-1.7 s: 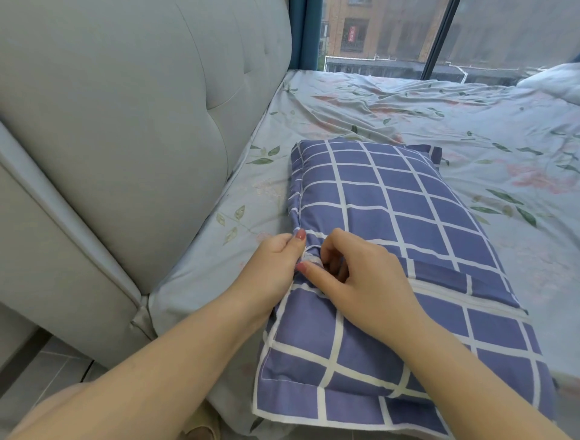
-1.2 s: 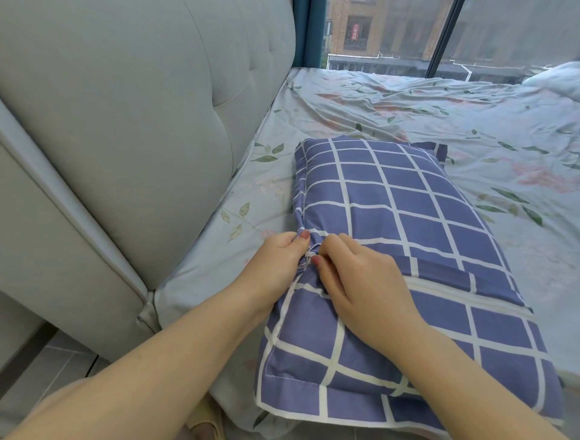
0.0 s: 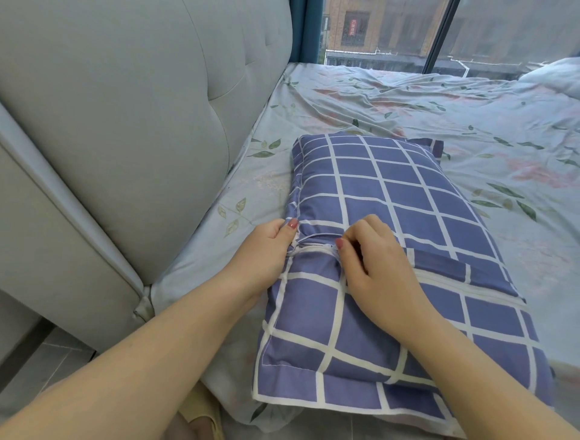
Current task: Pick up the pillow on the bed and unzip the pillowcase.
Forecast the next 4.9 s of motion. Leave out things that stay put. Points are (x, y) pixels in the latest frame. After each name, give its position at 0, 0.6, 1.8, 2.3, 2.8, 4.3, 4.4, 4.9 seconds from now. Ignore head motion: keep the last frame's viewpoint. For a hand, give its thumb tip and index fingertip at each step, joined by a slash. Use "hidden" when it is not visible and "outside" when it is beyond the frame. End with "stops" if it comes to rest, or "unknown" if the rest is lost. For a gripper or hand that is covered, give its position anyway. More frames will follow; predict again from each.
purple checked pillowcase: (399, 245) (390, 233) (389, 237) (387, 249) (387, 251) (389, 251) (389, 251) (394, 255)
left hand: (294, 214)/(303, 237) (304, 219)/(289, 208) (330, 258)/(336, 257) (331, 258)/(335, 259) (356, 271)/(347, 253) (389, 271)/(386, 263) (386, 270)/(385, 263) (391, 274)/(389, 268)
right hand: (340, 238)/(341, 252) (355, 247)/(355, 259) (367, 250)/(368, 264) (403, 263)/(405, 279) (401, 260)/(400, 275) (402, 263)/(408, 279) (409, 263)/(413, 279) (460, 278)/(463, 297)

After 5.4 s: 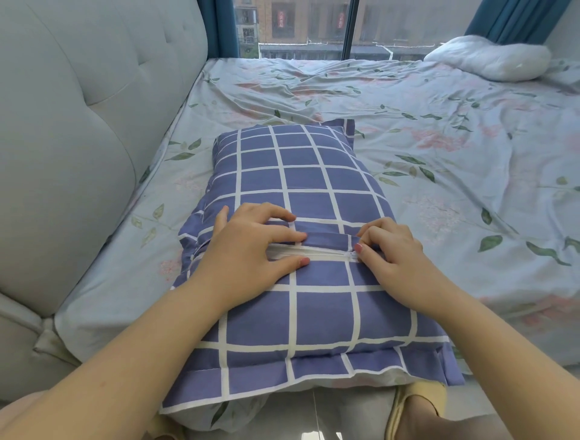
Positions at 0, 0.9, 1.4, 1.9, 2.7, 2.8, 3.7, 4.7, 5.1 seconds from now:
left hand: (310, 253)/(308, 232) (338, 256)/(335, 257) (338, 256)/(335, 258) (335, 256)/(334, 258) (404, 257)/(394, 234) (405, 256)/(398, 237) (395, 253)/(390, 255) (388, 256)/(386, 259) (379, 255)/(371, 256)
right hand: (357, 245)/(361, 260) (348, 238)/(347, 252) (357, 243)/(361, 256) (403, 242)/(404, 257) (410, 237)/(407, 253) (411, 237)/(407, 253) (415, 244)/(416, 262) (413, 259)/(422, 274) (417, 231)/(417, 246)

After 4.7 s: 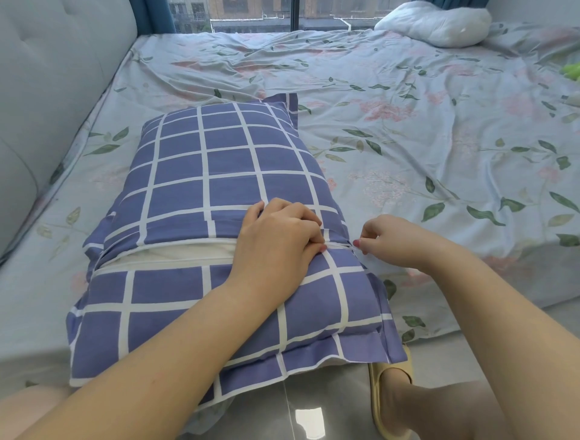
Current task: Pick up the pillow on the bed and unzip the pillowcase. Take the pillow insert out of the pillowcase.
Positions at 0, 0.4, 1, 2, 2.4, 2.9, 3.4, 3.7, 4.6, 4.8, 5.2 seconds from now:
purple checked pillowcase: (227, 220) (225, 220) (214, 232) (175, 223) (163, 225) (159, 207) (124, 191) (80, 197) (155, 170) (139, 171) (154, 184)
white pillow insert: (186, 252) (186, 252) (186, 252) (186, 252) (126, 291) (138, 279) (193, 252) (150, 269) (146, 255) (132, 263) (120, 313)
left hand: (322, 239)/(321, 242) (311, 239)/(304, 241) (183, 247)/(187, 247) (77, 260)/(114, 319) (72, 274)/(117, 334) (69, 265)/(121, 335) (44, 246)/(110, 346) outside/(106, 325) (135, 274)/(170, 354) (150, 283)/(186, 349) (165, 281)/(176, 217)
right hand: (355, 238)/(366, 252) (354, 208)/(355, 224) (263, 220)/(265, 228) (172, 292)/(183, 282) (151, 303)/(177, 282) (186, 208)/(203, 232) (247, 153)/(257, 176) (195, 173)/(209, 172) (186, 175)/(205, 198) (173, 189)/(194, 211) (164, 227)/(167, 237)

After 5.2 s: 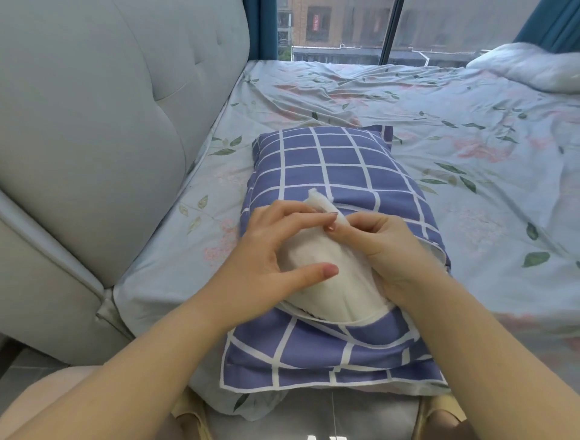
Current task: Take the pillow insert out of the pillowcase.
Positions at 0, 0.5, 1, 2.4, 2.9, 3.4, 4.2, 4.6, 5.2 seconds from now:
purple checked pillowcase: (335, 186) (335, 186) (341, 196) (354, 194) (350, 179) (341, 188) (341, 188) (336, 190) (332, 194)
white pillow insert: (335, 277) (357, 270) (340, 253) (275, 249) (299, 243) (330, 293) (313, 308) (317, 313) (315, 317)
left hand: (335, 264)/(339, 217) (354, 255)/(329, 237) (325, 209)/(276, 227) (389, 266)/(349, 268) (319, 180)/(301, 216) (338, 222)/(346, 243) (250, 189)/(272, 252) (271, 202)/(249, 199) (270, 213)/(257, 199)
right hand: (327, 223)/(321, 231) (402, 231)/(384, 254) (399, 255)/(442, 291) (434, 207)/(412, 288) (409, 205)/(395, 291) (475, 197)/(429, 245) (350, 249)/(306, 265) (298, 271)/(289, 241) (289, 234)/(289, 268)

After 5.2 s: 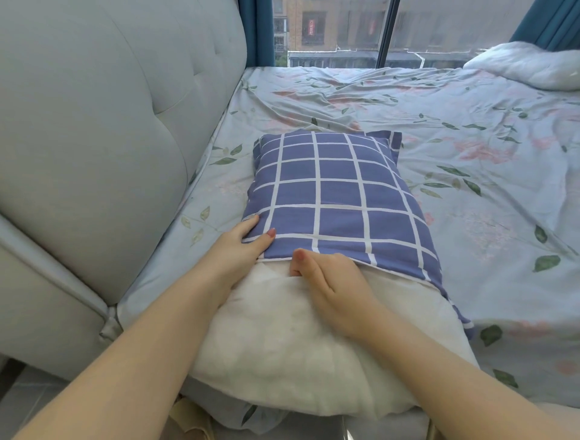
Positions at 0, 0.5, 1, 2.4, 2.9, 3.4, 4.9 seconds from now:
purple checked pillowcase: (337, 204) (341, 204) (342, 198) (335, 209) (333, 211) (331, 209) (336, 237)
white pillow insert: (326, 336) (326, 339) (309, 349) (346, 356) (350, 364) (367, 371) (361, 381)
left hand: (274, 225)/(260, 211) (275, 229)/(273, 230) (257, 202)/(255, 208) (458, 342)/(405, 270) (452, 280)/(389, 292) (422, 284)/(369, 309) (314, 223)/(303, 254)
right hand: (297, 250)/(297, 282) (309, 236)/(317, 280) (307, 248)/(328, 314) (433, 214)/(400, 225) (427, 222)/(387, 227) (452, 184)/(427, 206) (351, 221)/(350, 217)

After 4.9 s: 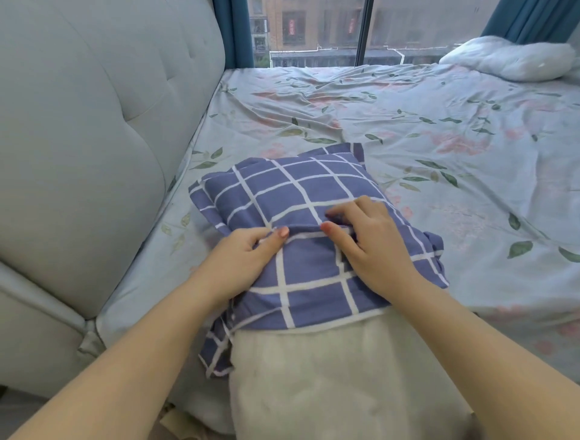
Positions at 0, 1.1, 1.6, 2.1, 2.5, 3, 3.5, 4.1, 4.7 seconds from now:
purple checked pillowcase: (313, 236) (314, 236) (303, 220) (297, 221) (304, 217) (303, 190) (306, 179) (304, 161) (311, 161)
white pillow insert: (344, 377) (356, 369) (361, 346) (339, 350) (345, 329) (345, 307) (340, 299) (326, 285) (316, 286)
left hand: (290, 224)/(283, 255) (259, 200)/(266, 232) (240, 196)/(224, 224) (249, 196)/(218, 230) (256, 187)/(246, 196) (260, 181)/(241, 187) (272, 205)/(255, 204) (291, 191)/(283, 186) (349, 208)/(329, 209)
right hand: (326, 219)/(327, 215) (226, 352)/(262, 330) (241, 318)/(292, 338) (360, 195)/(362, 211) (377, 183)/(369, 201) (397, 165)/(385, 189) (389, 203)/(381, 211) (406, 176)/(387, 200) (372, 203)/(367, 233)

